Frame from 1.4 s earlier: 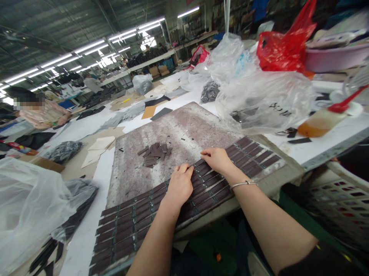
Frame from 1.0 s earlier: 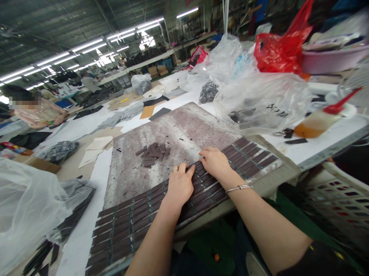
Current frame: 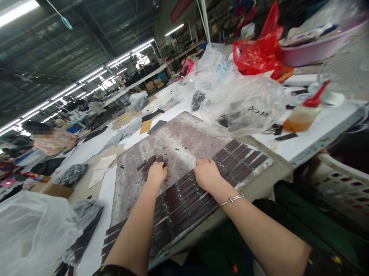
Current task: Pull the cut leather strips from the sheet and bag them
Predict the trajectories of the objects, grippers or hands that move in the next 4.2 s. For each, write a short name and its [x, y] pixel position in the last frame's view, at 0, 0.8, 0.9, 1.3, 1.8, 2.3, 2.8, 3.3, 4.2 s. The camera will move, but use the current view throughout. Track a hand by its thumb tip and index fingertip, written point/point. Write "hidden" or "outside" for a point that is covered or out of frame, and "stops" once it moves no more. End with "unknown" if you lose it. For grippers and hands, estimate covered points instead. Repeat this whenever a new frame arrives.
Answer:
dark brown leather strip: [163, 164] [203, 156] [205, 158] [203, 161] [206, 161] [205, 161] [207, 161] [204, 162] hidden
left hand: [165, 167]/[165, 165] [193, 162]/[196, 160] [192, 165]/[198, 162] [194, 170]/[200, 166] [195, 170]/[202, 164] [196, 170]/[203, 163] [196, 170]/[204, 164] [181, 163]/[185, 158] [160, 159]/[158, 159]
right hand: [197, 171]/[196, 174] [206, 152]/[203, 150] [208, 151]/[207, 149] [209, 154]/[207, 154] [209, 156]/[207, 153] [212, 162]/[209, 161] [216, 162]/[209, 162] [212, 163]/[210, 164] [221, 152]/[213, 149]

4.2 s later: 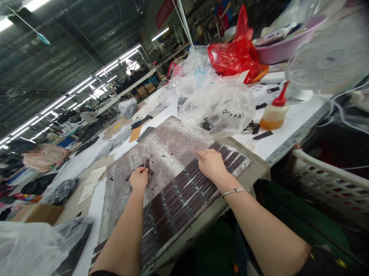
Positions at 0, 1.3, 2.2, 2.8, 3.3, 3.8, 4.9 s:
dark brown leather strip: [146, 163] [198, 155] [198, 156] [199, 156] [197, 156] [196, 158] hidden
left hand: [146, 169]/[145, 168] [191, 168]/[197, 162] [191, 169]/[195, 160] [192, 169]/[197, 158] [192, 169]/[197, 159] [191, 166]/[196, 161] [185, 158]/[185, 157]
right hand: [201, 157]/[195, 154] [202, 149]/[201, 144] [201, 150]/[200, 149] [202, 152]/[201, 148] [205, 156]/[203, 157] [202, 159]/[200, 159] [200, 147]/[199, 139]

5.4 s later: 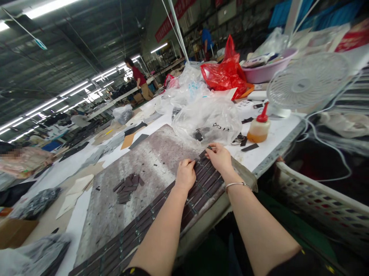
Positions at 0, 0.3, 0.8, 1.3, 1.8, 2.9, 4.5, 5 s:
translucent white plastic bag of strips: [23, 261] [23, 261] [23, 261] [23, 261] [23, 261] [23, 261] [23, 261] [9, 259]
left hand: [191, 166]/[197, 161] [194, 167]/[198, 160] [193, 168]/[198, 160] [193, 168]/[197, 160] [194, 167]/[199, 159] [194, 168]/[199, 159] [73, 251]/[80, 240] outside/[50, 271]
right hand: [207, 149]/[208, 146] [207, 150]/[208, 148] [205, 148]/[205, 146] [204, 149]/[204, 147] [205, 147]/[204, 146] [206, 150]/[206, 149] [165, 175]/[170, 175] [144, 183]/[150, 181]

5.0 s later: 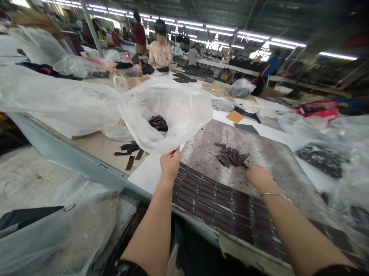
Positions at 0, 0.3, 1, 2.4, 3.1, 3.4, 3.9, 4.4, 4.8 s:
dark brown leather strip: [244, 166] [243, 174] [182, 160] [182, 163] [183, 163] [183, 164] [180, 160] stops
dark brown leather strip: hidden hidden hidden hidden [222, 160] [219, 161] [195, 167] [191, 166] [192, 166]
left hand: [179, 150]/[180, 148] [177, 153]/[178, 150] [173, 158]/[174, 156] [176, 165]/[183, 161] [176, 164]/[182, 161] [177, 166]/[185, 163] [179, 167]/[186, 164] [181, 166]/[187, 164] [190, 169]/[192, 170]
right hand: [251, 171]/[249, 173] [245, 176]/[246, 181] [190, 162]/[190, 165] [191, 166]/[185, 164] [225, 164]/[227, 163] [219, 163]/[219, 164] [198, 167]/[200, 173] stops

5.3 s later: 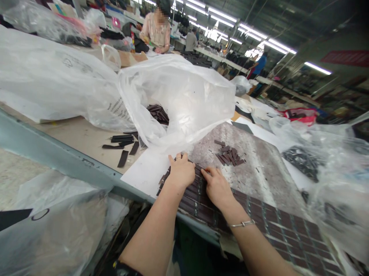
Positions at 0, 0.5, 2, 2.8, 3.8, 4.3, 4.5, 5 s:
dark brown leather strip: hidden [222, 158] [210, 174] [210, 174] hidden hidden hidden hidden
dark brown leather strip: hidden hidden hidden hidden [222, 158] [222, 159] [222, 160] [226, 180]
left hand: [193, 169]/[194, 168] [200, 174]/[201, 172] [200, 176]/[203, 177] [205, 178]/[205, 176] [217, 187]/[216, 182] stops
right hand: [209, 178]/[200, 170] [225, 164]/[224, 160] [217, 176]/[218, 181] [216, 174]/[219, 179] [225, 161]/[226, 158] [225, 163]/[226, 163] [226, 164]/[227, 165] [233, 181]/[230, 184]

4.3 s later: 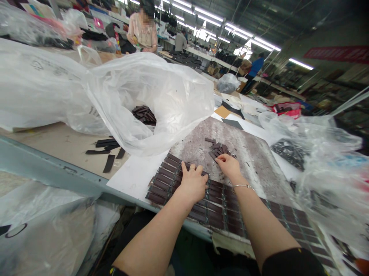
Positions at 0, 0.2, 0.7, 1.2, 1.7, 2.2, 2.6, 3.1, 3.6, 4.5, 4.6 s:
dark brown leather strip: [213, 156] [213, 157] [217, 177] [216, 177] [216, 178] [216, 178] [216, 178] [219, 178] hidden hidden hidden
dark brown leather strip: hidden hidden hidden hidden hidden hidden hidden hidden [222, 157] [235, 183] [236, 182]
left hand: [208, 186]/[207, 179] [208, 185]/[208, 179] [207, 184]/[208, 178] [206, 184]/[209, 178] [205, 184]/[209, 178] [210, 187]/[212, 178] [211, 187]/[212, 178] [224, 194]/[224, 181] [228, 195]/[223, 185] [226, 194]/[227, 183] [227, 194]/[227, 183]
right hand: [216, 160]/[218, 160] [217, 161]/[218, 162] [224, 178]/[221, 180] [222, 178]/[221, 183] [220, 178]/[222, 184] [220, 178]/[221, 183] [222, 178]/[222, 180] [221, 177]/[223, 179] [224, 159]/[224, 155] [244, 185]/[240, 190] [243, 183]/[240, 189]

